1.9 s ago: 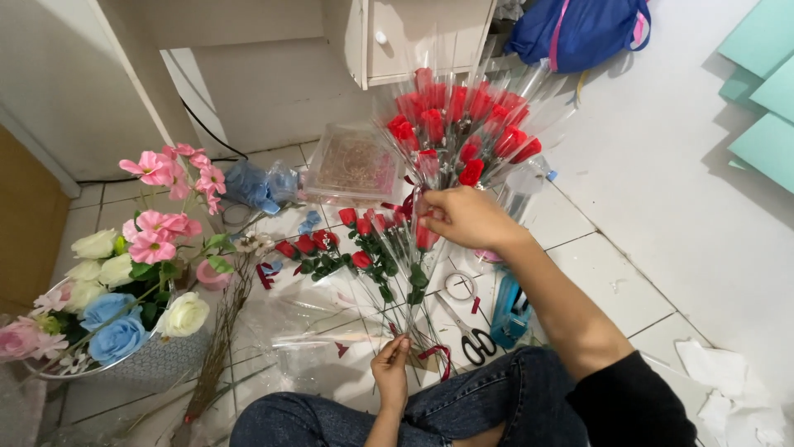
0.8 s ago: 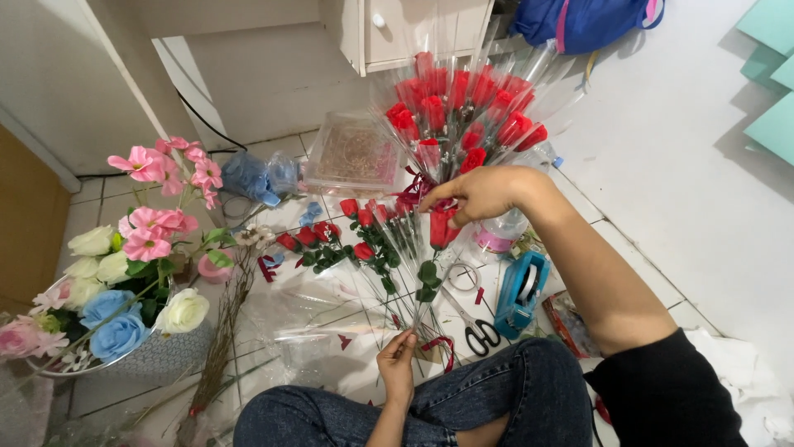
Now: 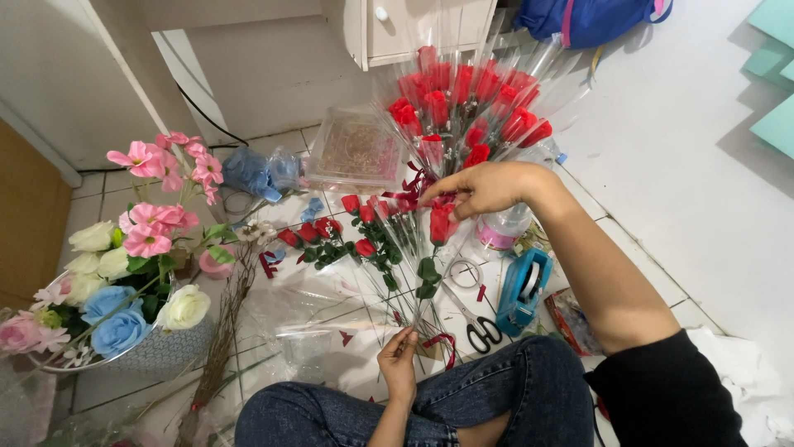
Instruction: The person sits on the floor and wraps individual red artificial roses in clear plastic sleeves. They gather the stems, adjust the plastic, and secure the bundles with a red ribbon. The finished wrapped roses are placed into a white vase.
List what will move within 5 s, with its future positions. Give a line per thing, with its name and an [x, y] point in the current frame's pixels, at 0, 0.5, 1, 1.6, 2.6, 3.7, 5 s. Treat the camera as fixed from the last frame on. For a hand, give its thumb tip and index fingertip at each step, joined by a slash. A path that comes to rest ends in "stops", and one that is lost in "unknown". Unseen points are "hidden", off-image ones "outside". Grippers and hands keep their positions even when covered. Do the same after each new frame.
red artificial rose in clear plastic sleeve: [431, 264] [412, 256] [412, 260] [398, 259] [381, 251] [388, 251] [413, 259]
left hand: [416, 335]/[410, 325] [409, 332]/[405, 324] [411, 333]/[410, 324] [402, 329]/[402, 321] [392, 324]/[393, 317] [399, 325]/[400, 319] [402, 326]/[401, 318]
right hand: [456, 218]/[421, 205] [410, 270]/[451, 228] [394, 284]/[402, 287] [522, 290]/[527, 282] [404, 358]/[395, 352] [403, 357]/[398, 347] [396, 188]/[408, 192]

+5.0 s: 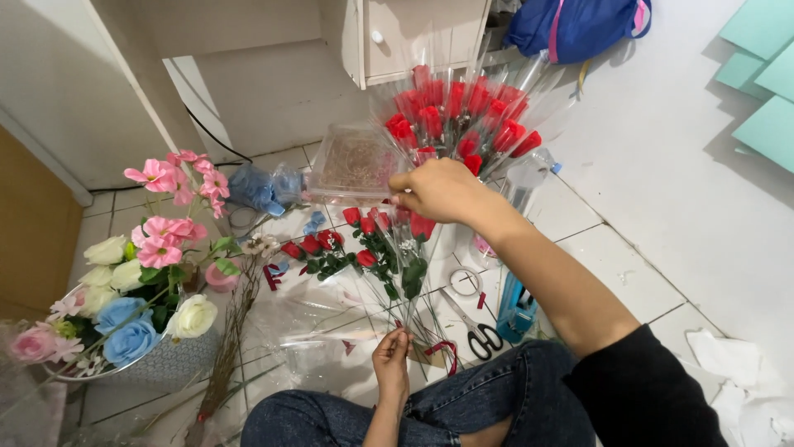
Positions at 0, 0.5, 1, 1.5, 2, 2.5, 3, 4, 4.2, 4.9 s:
red artificial rose in clear plastic sleeve: [413, 267] [422, 270] [412, 268] [411, 271] [399, 262] stops
right hand: [394, 198]/[406, 202] [399, 200]/[371, 193] [393, 216]/[411, 215] [401, 218]/[386, 225] [400, 253]/[420, 201] [381, 271]/[395, 246] [391, 303]/[398, 262] [401, 230]/[402, 208] [388, 240]/[386, 215] [392, 239]/[399, 223]

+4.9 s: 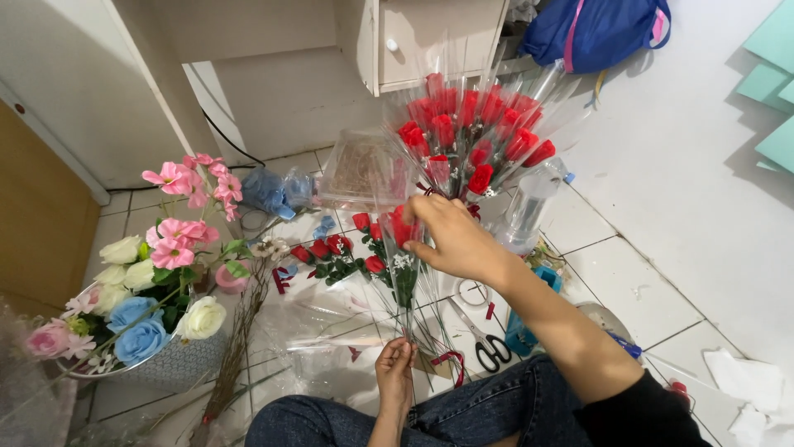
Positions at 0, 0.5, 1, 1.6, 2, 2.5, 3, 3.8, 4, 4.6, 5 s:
red artificial rose in clear plastic sleeve: [403, 272] [412, 274] [414, 274] [416, 272] [424, 276] [419, 277] [391, 269] [358, 242] [351, 231] [381, 229] [411, 236]
left hand: [409, 345]/[406, 339] [411, 345]/[410, 341] [412, 345]/[410, 339] [416, 347]/[412, 336] [417, 349]/[415, 338] [416, 351]/[417, 342] [397, 342]/[400, 334] [382, 320]/[387, 313] [384, 312]/[390, 306] [414, 324]/[416, 314] [422, 328]/[426, 321]
right hand: [404, 247]/[411, 231] [426, 254]/[423, 251] [427, 248]/[424, 251] [427, 259]/[426, 256] [434, 256]/[429, 261] [528, 325]/[541, 328] [530, 321]/[533, 324] [536, 338]/[540, 342] [537, 335]/[542, 341] [462, 328]/[452, 307] [436, 328]/[432, 327]

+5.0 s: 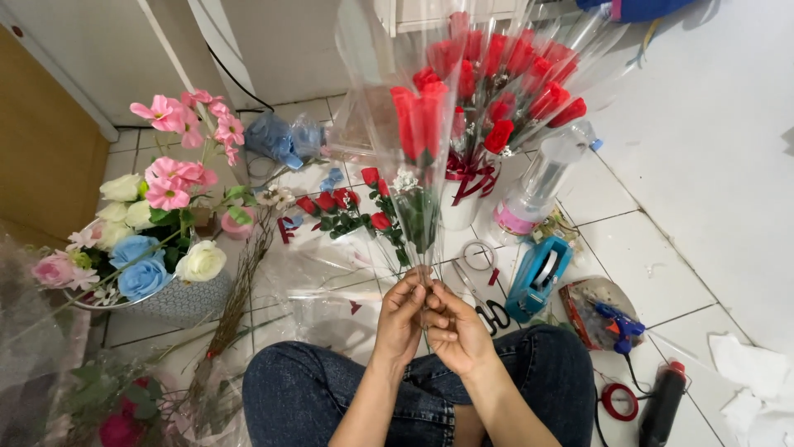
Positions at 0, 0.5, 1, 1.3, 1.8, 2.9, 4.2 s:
red artificial rose in clear plastic sleeve: [419, 192] [421, 192] [407, 198] [408, 198] [383, 182] [384, 184] [418, 176]
right hand: [438, 289]/[434, 287] [433, 292]/[432, 294] [430, 293]/[429, 294] [428, 293]/[419, 290] [425, 304]/[427, 293] [434, 298]/[431, 299] [431, 301]/[430, 305]

